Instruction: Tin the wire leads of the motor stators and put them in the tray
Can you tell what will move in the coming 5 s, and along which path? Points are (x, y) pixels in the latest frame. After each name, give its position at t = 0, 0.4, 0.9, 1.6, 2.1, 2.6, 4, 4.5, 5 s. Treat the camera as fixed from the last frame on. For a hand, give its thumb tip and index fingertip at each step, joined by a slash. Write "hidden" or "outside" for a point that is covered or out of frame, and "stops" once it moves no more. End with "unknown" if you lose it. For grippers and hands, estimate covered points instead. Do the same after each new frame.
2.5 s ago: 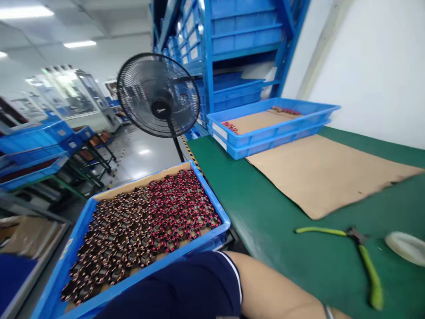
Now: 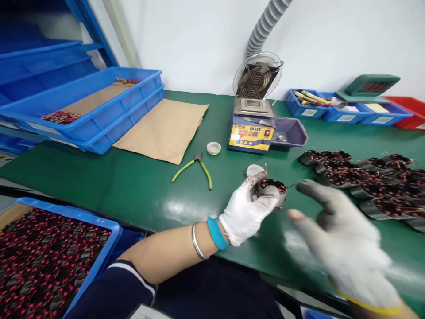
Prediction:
copper-wound motor stator: (272, 193) (290, 205) (291, 182) (280, 170) (300, 172) (300, 177) (262, 90) (271, 85) hidden
left hand: (271, 186)/(269, 175) (282, 194)/(277, 183) unknown

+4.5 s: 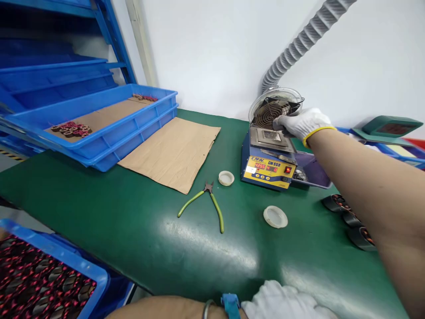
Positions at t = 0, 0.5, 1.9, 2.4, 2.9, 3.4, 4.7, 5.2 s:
copper-wound motor stator: hidden hidden (369, 238) (357, 267) outside (336, 307) outside outside
left hand: outside/(303, 317) outside/(320, 317) outside/(312, 309) unknown

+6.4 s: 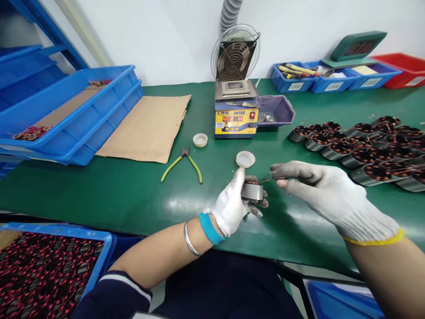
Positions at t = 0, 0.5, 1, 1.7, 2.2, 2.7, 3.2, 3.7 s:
copper-wound motor stator: (252, 189) (258, 201) (267, 219) (248, 175) (238, 177) (264, 180) (270, 183) (273, 158)

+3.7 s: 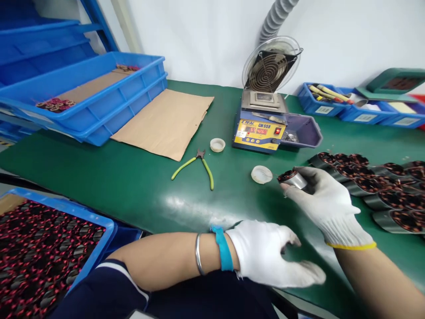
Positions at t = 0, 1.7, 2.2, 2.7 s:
copper-wound motor stator: (292, 180) hidden (288, 78) outside

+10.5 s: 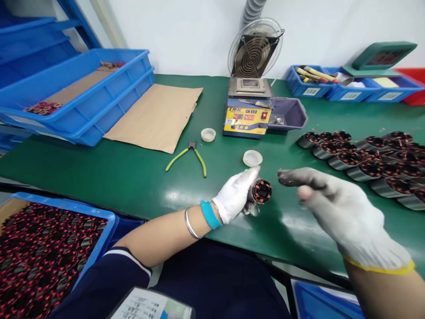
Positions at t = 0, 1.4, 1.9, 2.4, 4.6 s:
copper-wound motor stator: (260, 191) hidden hidden (259, 180) (274, 159)

